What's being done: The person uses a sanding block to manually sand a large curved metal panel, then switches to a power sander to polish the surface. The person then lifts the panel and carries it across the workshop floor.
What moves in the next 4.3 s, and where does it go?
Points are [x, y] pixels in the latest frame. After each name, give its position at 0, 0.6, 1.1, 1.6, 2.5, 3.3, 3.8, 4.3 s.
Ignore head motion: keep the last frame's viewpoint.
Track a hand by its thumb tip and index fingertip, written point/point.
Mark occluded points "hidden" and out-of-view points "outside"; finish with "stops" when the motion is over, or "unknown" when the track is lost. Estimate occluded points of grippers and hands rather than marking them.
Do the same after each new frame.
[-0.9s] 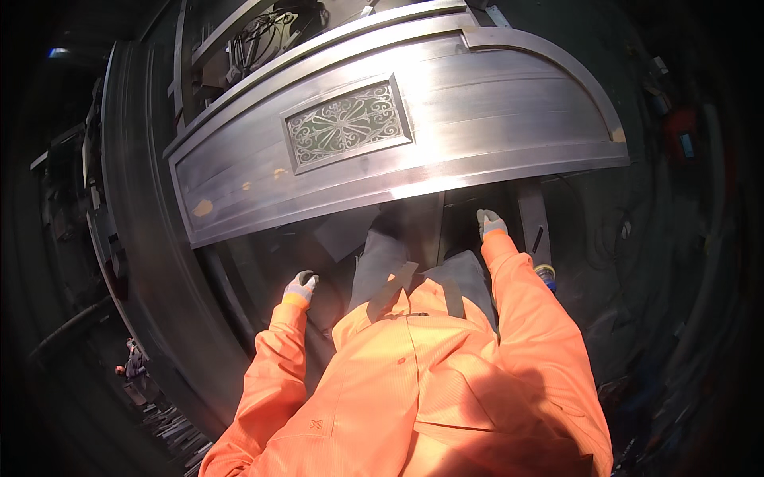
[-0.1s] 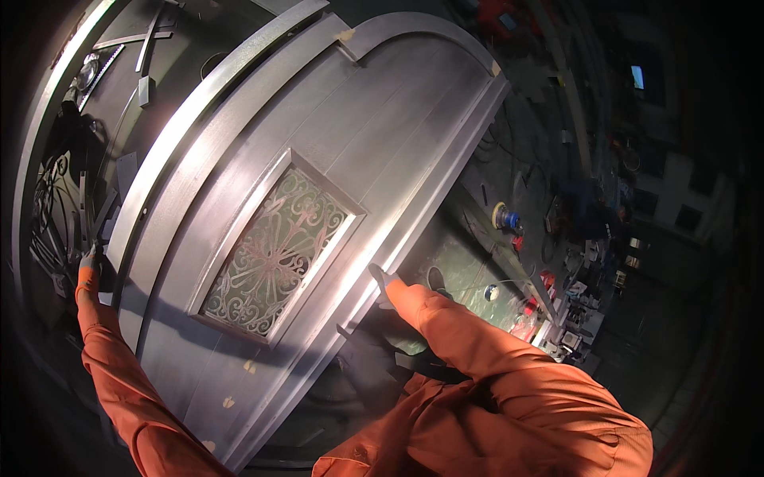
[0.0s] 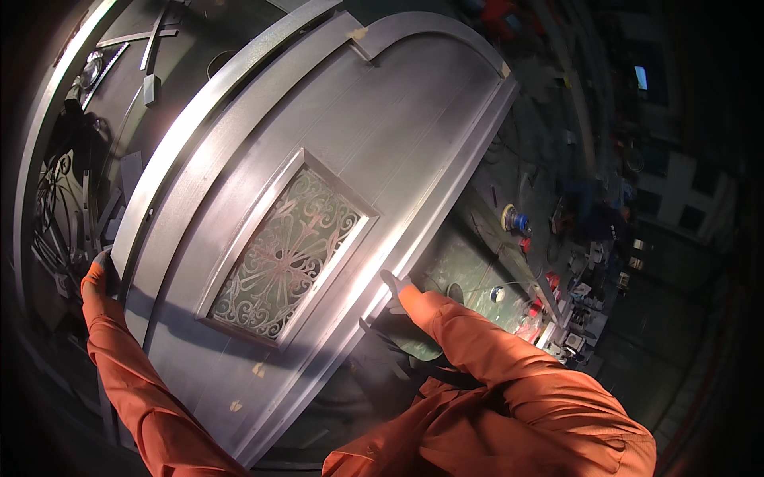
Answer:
large metal door panel with ornate grille: [310, 221] [308, 215] [273, 244] [345, 318] [321, 364] [396, 392] [391, 397] [388, 394]
left hand: [116, 250]/[126, 252] [98, 247]/[112, 244] [94, 452]/[89, 427] outside outside outside outside outside
right hand: [379, 270]/[395, 282] [348, 275]/[361, 283] [333, 271]/[343, 271] [354, 323]/[360, 312] [378, 334]/[368, 328] [364, 380]/[349, 375] [410, 386]/[399, 382] [407, 384]/[396, 378]

